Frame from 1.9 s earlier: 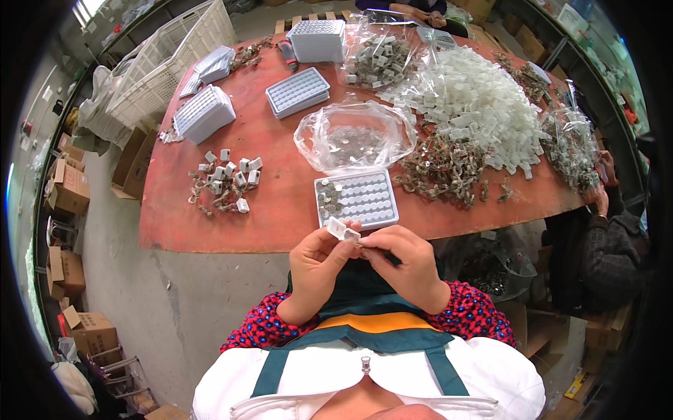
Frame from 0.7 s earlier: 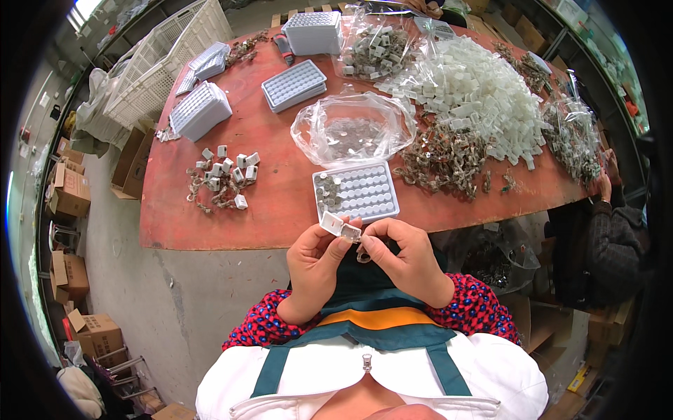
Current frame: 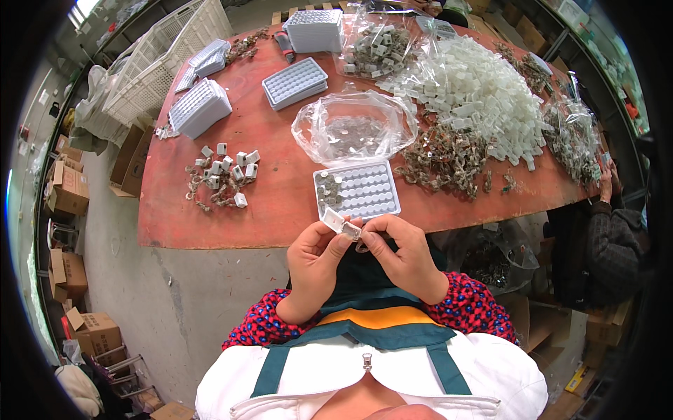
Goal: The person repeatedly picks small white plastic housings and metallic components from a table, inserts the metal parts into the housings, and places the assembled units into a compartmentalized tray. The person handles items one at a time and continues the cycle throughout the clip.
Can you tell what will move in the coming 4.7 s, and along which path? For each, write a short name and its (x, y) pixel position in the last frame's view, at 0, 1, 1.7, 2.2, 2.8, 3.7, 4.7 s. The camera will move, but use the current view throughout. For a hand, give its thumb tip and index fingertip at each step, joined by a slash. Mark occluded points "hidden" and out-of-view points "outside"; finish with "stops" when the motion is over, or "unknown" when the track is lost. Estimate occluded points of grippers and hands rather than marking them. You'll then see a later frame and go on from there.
white plastic battery housing: (341, 225) (335, 219) (321, 206) (325, 209) (333, 212) (330, 213) (336, 211)
coiled copper LED wire: (361, 246) (347, 248) (328, 248) (329, 255) (329, 262) hidden hidden
left hand: (345, 238)/(348, 219) (335, 226)/(343, 211) (325, 224)/(323, 202) (325, 226)/(324, 207) (328, 232)/(329, 212) (326, 232)/(325, 213) (333, 230)/(332, 210)
right hand: (362, 239)/(364, 234) (353, 242)/(352, 234) (355, 182)/(351, 174) (351, 186)/(346, 176) (342, 232)/(338, 225) (338, 228)/(335, 220) (347, 226)/(345, 217)

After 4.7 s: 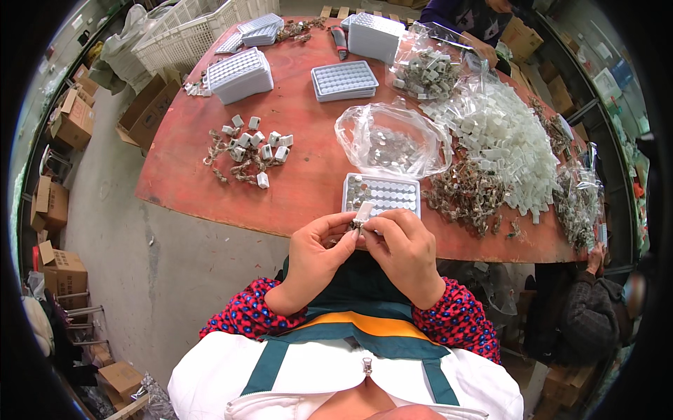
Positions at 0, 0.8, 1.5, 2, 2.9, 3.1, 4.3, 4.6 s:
white plastic battery housing: (362, 216) (362, 220) (356, 239) (361, 233) (356, 236) (356, 238) (353, 229) (352, 226)
coiled copper LED wire: hidden (347, 262) (358, 271) (363, 268) (359, 263) (356, 263) (344, 255) (344, 253)
left hand: (353, 233)/(354, 214) (359, 234)/(362, 211) (358, 249)/(356, 227) (353, 246)/(357, 216) (351, 241)/(360, 218) (347, 238)/(358, 217) (336, 220)/(355, 209) (336, 218)/(355, 206)
right hand: (369, 233)/(371, 225) (375, 217)/(375, 208) (365, 252)/(363, 240) (367, 245)/(366, 229) (366, 243)/(369, 233) (360, 249)/(362, 239) (396, 144)/(395, 139) (400, 142)/(398, 131)

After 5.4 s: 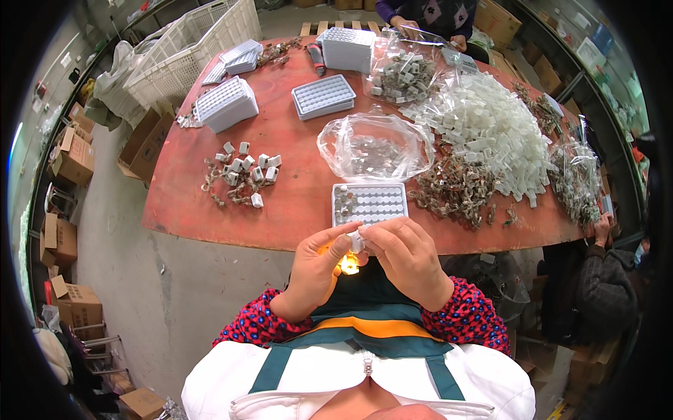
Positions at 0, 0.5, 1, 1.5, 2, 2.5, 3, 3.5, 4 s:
white plastic battery housing: (356, 241) (359, 243) (333, 224) (275, 164) hidden hidden hidden hidden hidden
coiled copper LED wire: (348, 264) (352, 275) (324, 251) hidden hidden hidden hidden hidden hidden
white plastic battery housing: hidden hidden hidden hidden (407, 247) (356, 239) (356, 238) (361, 240) (359, 243)
coiled copper LED wire: hidden hidden hidden hidden hidden hidden (450, 165) (393, 242) (386, 245)
left hand: (343, 239)/(360, 223) (345, 236)/(365, 230) (318, 217)/(327, 207) (280, 177)/(272, 156) (388, 253)/(398, 233) (363, 253)/(364, 241) (365, 249)/(368, 233) (369, 252)/(377, 236) (375, 255)/(380, 242)
right hand: (371, 245)/(363, 226) (372, 242)/(371, 232) (428, 184)/(428, 176) (476, 141)/(477, 135) (419, 232)/(415, 224) (440, 172)/(444, 163) (461, 168)/(454, 155) (397, 251)/(393, 235) (393, 254)/(393, 237)

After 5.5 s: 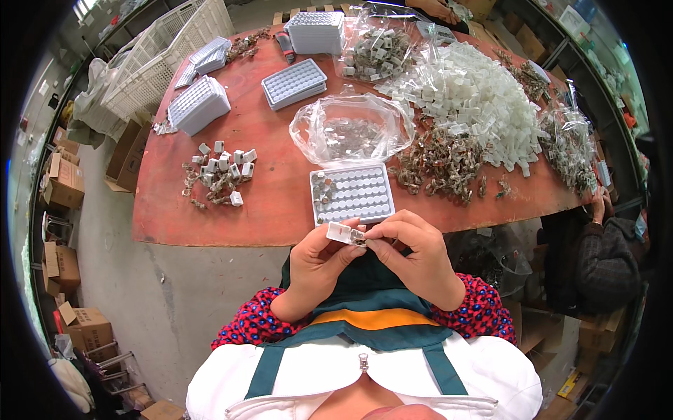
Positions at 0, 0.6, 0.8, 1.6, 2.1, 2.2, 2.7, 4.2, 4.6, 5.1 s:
white plastic battery housing: (345, 234) (334, 226) (335, 226) (336, 229) (309, 217) (302, 216) (319, 205) (323, 214) (318, 210) (328, 212)
coiled copper LED wire: (364, 243) (361, 265) (369, 267) (366, 256) (336, 251) (325, 258) (316, 258) hidden (314, 258) (318, 261)
left hand: (357, 250)/(358, 223) (346, 240)/(347, 217) (344, 239)/(344, 215) (343, 242)/(344, 219) (308, 225)/(319, 208) (300, 223)/(311, 206) (315, 225)/(317, 206) (321, 233)/(320, 213) (316, 227)/(315, 210) (325, 233)/(324, 210)
right hand: (373, 244)/(370, 235) (359, 252)/(355, 235) (363, 247)/(362, 240) (363, 241)/(365, 236) (352, 223)/(351, 218) (351, 196)/(352, 189) (338, 203)/(338, 196) (333, 231)/(331, 222) (340, 195)/(337, 186) (339, 230)/(336, 219)

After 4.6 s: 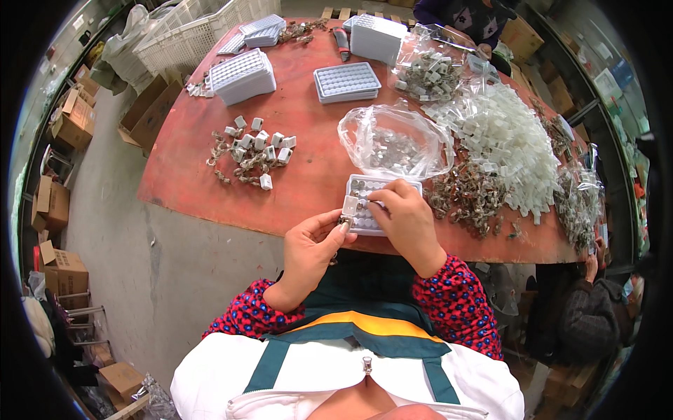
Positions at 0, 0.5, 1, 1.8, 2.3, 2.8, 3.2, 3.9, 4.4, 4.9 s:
white plastic battery housing: (348, 212) (361, 217) (364, 219) (352, 232) (352, 228) (358, 229) (357, 226) (370, 235) (371, 241) (287, 159)
coiled copper LED wire: (333, 259) (338, 263) (342, 267) (357, 278) (351, 262) (356, 266) (355, 263) (364, 269) (367, 274) hidden
left hand: (343, 229)/(344, 212) (354, 237)/(356, 214) (358, 232)/(361, 215) (353, 240)/(355, 221) (352, 237)/(353, 212) (342, 219)/(360, 212) (340, 215)/(360, 208) (353, 228)/(372, 216) (353, 230)/(369, 223) (282, 161)/(283, 147)
right hand: (373, 203)/(372, 193) (369, 237)/(370, 226) (370, 217)/(370, 206) (370, 240)/(368, 226) (391, 155)/(391, 149) (406, 164)/(403, 171) (407, 150)/(402, 149) (383, 235)/(385, 227) (383, 245)/(387, 235) (499, 156)/(495, 147)

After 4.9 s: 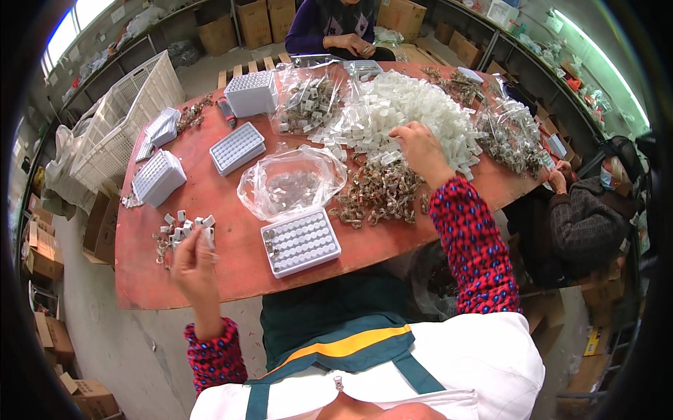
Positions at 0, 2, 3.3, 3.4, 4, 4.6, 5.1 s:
coiled copper LED wire: hidden hidden (335, 306) (336, 307) (322, 302) (334, 285) (334, 287)
left hand: (203, 241)/(201, 229) (321, 271)/(316, 253) (315, 297)/(309, 271) (316, 298)/(309, 272) (312, 291)/(308, 269) (300, 286)/(295, 263) (303, 289)/(295, 265)
right hand: (396, 143)/(389, 137) (334, 274)/(316, 254) (321, 288)/(316, 284) (321, 288)/(315, 284) (320, 293)/(311, 280) (316, 287)/(316, 278) (315, 288)/(315, 281)

